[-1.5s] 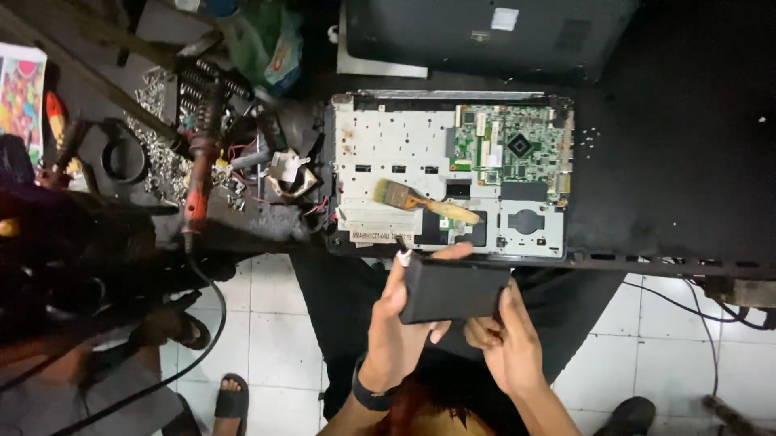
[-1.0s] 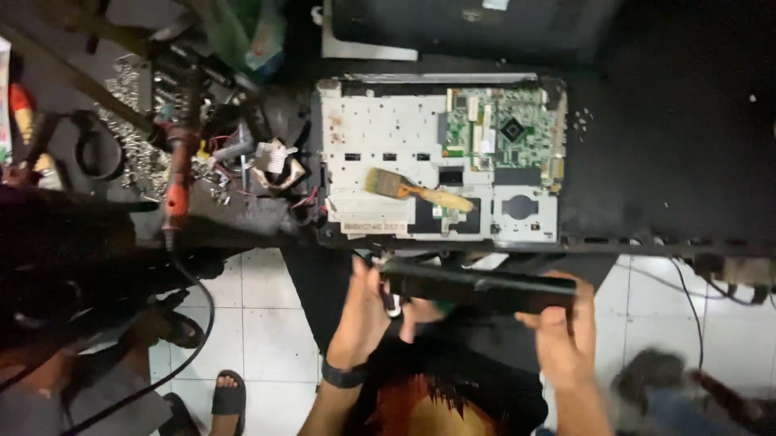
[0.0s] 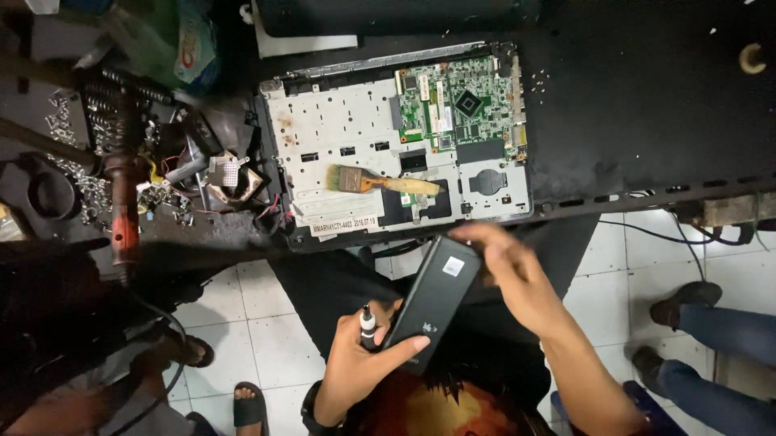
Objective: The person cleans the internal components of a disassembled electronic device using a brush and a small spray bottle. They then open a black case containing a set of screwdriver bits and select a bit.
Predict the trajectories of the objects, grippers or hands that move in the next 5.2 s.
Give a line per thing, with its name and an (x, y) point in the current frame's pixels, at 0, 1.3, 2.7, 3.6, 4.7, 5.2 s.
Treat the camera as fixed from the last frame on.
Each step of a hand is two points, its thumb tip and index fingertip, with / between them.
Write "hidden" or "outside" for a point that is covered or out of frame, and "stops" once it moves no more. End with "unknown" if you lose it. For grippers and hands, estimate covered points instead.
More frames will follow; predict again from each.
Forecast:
black bit case sleeve: (433, 303) (417, 301) (418, 305) (393, 301) (391, 292) (401, 290)
gray screwdriver bit tray: hidden (454, 183) (475, 146) (445, 212) (424, 186) (434, 196)
black and white screwdriver handle: (367, 327) hidden (375, 242) (394, 222) (385, 207) (398, 218)
left hand: (424, 338)/(371, 344) (416, 223)/(468, 237) (407, 244)/(397, 248) (417, 213)/(417, 243) (407, 200)/(404, 235) (422, 206)/(408, 246)
right hand: (484, 251)/(463, 235) (487, 127)/(465, 138) (509, 137)/(522, 125) (468, 203)/(461, 174) (467, 248)/(470, 241) (453, 240)/(462, 240)

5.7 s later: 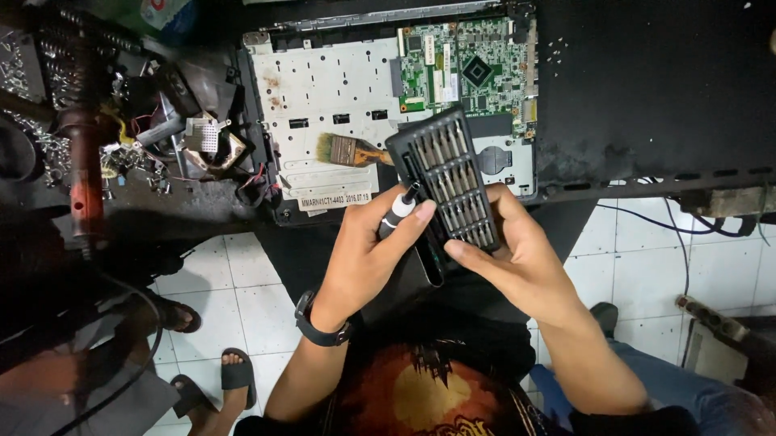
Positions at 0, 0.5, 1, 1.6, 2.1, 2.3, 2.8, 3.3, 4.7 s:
black bit case sleeve: (406, 269) (384, 280) (400, 290) (421, 303) (419, 303) (417, 305) (419, 305) (421, 308) (408, 299)
gray screwdriver bit tray: (445, 184) (428, 190) (444, 208) (475, 233) (471, 230) (468, 230) (470, 231) (474, 237) (456, 226)
black and white screwdriver handle: (399, 211) (377, 210) (393, 225) (422, 244) (417, 242) (415, 241) (418, 243) (423, 248) (410, 235)
left hand: (426, 205)/(404, 242) (404, 207)/(403, 237) (424, 225)/(408, 252) (453, 242)/(426, 269) (444, 240)/(419, 271) (446, 241)/(422, 273) (450, 243)/(430, 270) (455, 252)/(416, 261) (440, 239)/(418, 252)
right hand: (454, 244)/(460, 205) (504, 242)/(483, 207) (516, 238)/(503, 198) (531, 218)/(512, 167) (533, 227)/(508, 195) (535, 230)/(511, 195) (530, 230)/(506, 188) (498, 223)/(476, 188) (475, 229)/(472, 197)

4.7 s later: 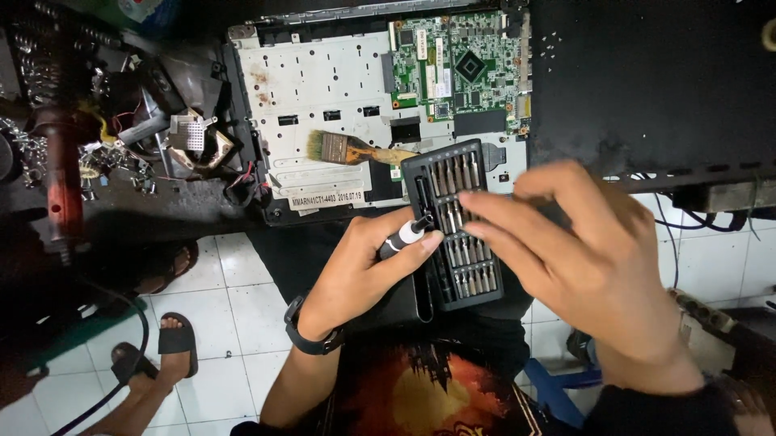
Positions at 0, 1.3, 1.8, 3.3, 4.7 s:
black bit case sleeve: (404, 300) (397, 280) (389, 279) (382, 353) (420, 315)
gray screwdriver bit tray: (452, 225) (440, 216) (426, 223) (468, 243) (496, 204)
black and white screwdriver handle: (405, 235) (396, 221) (381, 225) (352, 325) (382, 292)
left hand: (436, 239)/(414, 253) (422, 224)/(400, 242) (405, 227)/(388, 249) (370, 332)/(389, 324) (420, 298)/(418, 286)
right hand: (472, 229)/(469, 196) (464, 254)/(460, 233) (519, 226)/(507, 222) (484, 220)/(489, 164) (513, 201)/(569, 140)

